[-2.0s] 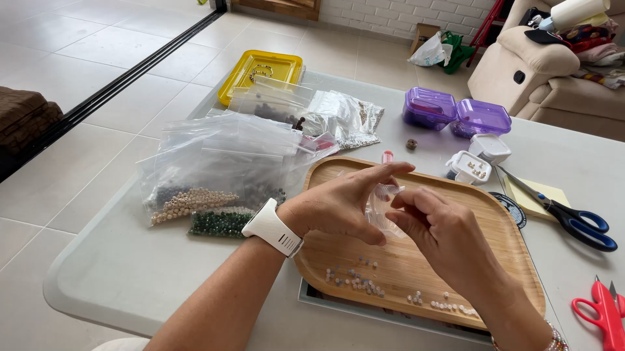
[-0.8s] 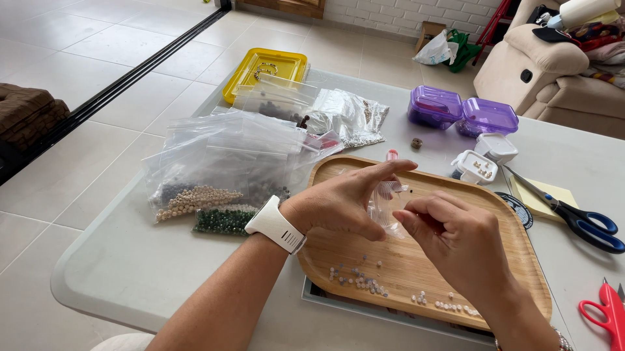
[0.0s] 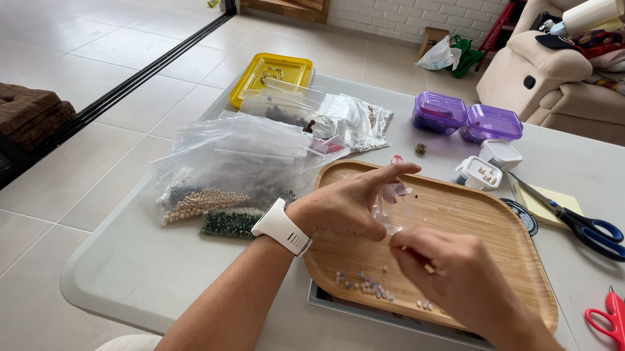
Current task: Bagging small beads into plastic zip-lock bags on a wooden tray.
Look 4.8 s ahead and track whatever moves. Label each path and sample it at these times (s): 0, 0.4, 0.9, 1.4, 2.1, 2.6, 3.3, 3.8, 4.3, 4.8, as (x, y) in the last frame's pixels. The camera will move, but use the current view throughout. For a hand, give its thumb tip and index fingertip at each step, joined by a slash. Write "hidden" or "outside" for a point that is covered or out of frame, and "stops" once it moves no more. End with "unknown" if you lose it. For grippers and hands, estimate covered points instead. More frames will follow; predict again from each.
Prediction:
zip-lock bag with blue beads: (390, 210) (387, 207) (386, 209) (386, 207) (386, 206) (387, 207) (382, 202) stops
left hand: (379, 233)/(419, 169) (374, 229)/(415, 167) (369, 227)/(416, 167) (373, 228)/(416, 166) (373, 228)/(414, 165) (372, 228)/(415, 167) (372, 227)/(413, 163) (370, 225)/(413, 163) stops
right hand: (395, 253)/(394, 252) (390, 254)/(395, 249) (365, 282)/(369, 284) (371, 284)/(371, 283) (390, 258)/(392, 258) (365, 283)/(363, 279) (385, 250)/(392, 245) (355, 279)/(353, 273) (392, 213)/(396, 205) (348, 275)/(340, 268)

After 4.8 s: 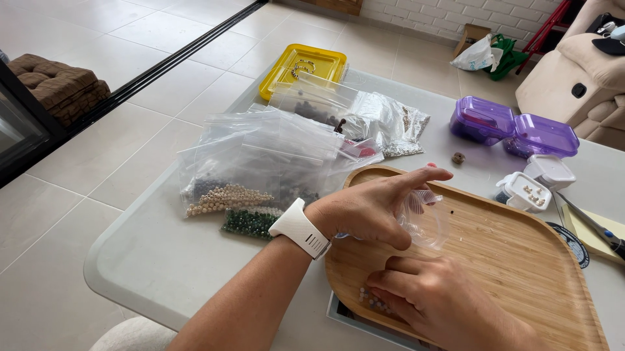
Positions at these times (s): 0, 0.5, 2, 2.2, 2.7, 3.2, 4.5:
zip-lock bag with blue beads: (416, 219) (412, 218) (405, 208) (406, 209) (400, 209) stops
left hand: (401, 241)/(454, 180) (402, 238)/(456, 174) (403, 233)/(445, 160) (407, 235)/(454, 163) (401, 234)/(445, 162) stops
right hand: (375, 294)/(366, 285) (440, 222)/(440, 224) (404, 275)/(408, 282) (439, 211)/(440, 214) (384, 295)/(387, 299) (377, 300)/(374, 303) (365, 297)/(367, 298)

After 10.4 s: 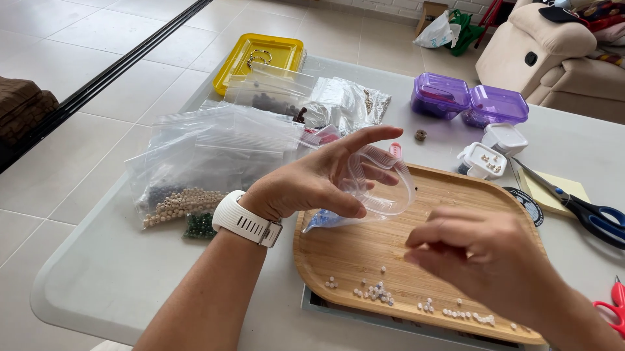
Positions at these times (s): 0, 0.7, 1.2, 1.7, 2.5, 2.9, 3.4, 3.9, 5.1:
right hand: (406, 256)/(411, 254) (376, 287)/(378, 289) (427, 209)/(426, 217) (399, 297)/(398, 301) (386, 300)/(387, 303) (416, 189)/(415, 187) (377, 302)/(373, 303) (365, 302)/(376, 301) (373, 293)/(385, 297)

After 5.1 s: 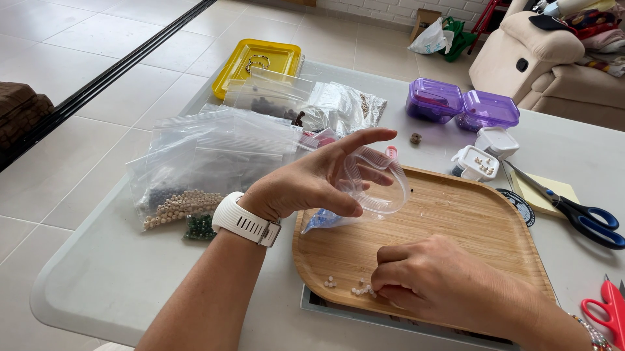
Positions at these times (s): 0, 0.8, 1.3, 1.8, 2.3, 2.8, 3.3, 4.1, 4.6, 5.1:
zip-lock bag with blue beads: (362, 191) (361, 192) (368, 196) (373, 199) (412, 183) (413, 196) (413, 182) (415, 178) (431, 205) (418, 159)
left hand: (359, 215)/(396, 138) (359, 216)/(396, 137) (368, 222)/(406, 135) (375, 214)/(409, 122) (401, 185)/(408, 184) (412, 184)/(413, 183) (398, 157)/(400, 158) (465, 125)/(458, 144) (443, 152)/(441, 162) (365, 105)/(369, 131)
right hand: (370, 293)/(382, 296) (372, 293)/(381, 296) (449, 188)/(451, 192) (408, 212)/(413, 198) (437, 195)/(448, 185) (459, 186)/(459, 180) (415, 212)/(412, 181) (437, 202)/(415, 202) (475, 187)/(463, 176) (473, 107)/(477, 101)

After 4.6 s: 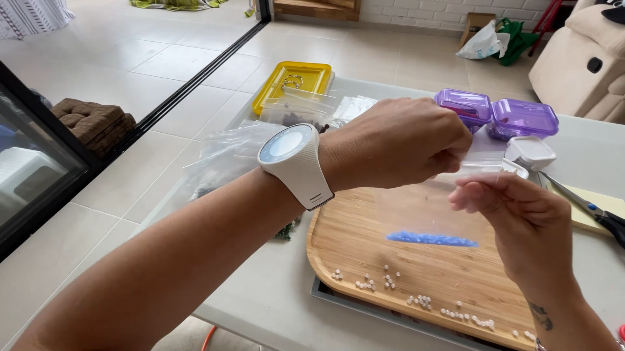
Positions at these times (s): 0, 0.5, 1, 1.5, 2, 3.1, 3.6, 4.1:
zip-lock bag with blue beads: (432, 205) (408, 162) (341, 181) (269, 160) (240, 198) (263, 211) stops
zip-lock bag with cream beads: (237, 179) (237, 179) (237, 179) (237, 179) (237, 179) (236, 177) (189, 132) (214, 153)
left hand: (434, 155)/(431, 164) (354, 117)/(359, 137) (345, 138)/(313, 142) (263, 131)/(255, 141) (210, 172)/(199, 189) (197, 169)/(197, 161) (142, 110)/(140, 112) (181, 138)/(178, 135)
right hand: (470, 188)/(462, 179) (456, 116)/(461, 111) (353, 141)/(358, 149) (277, 133)/(277, 135) (253, 172)/(262, 180) (295, 170)/(296, 164) (285, 160)/(282, 150) (237, 165)/(231, 131)

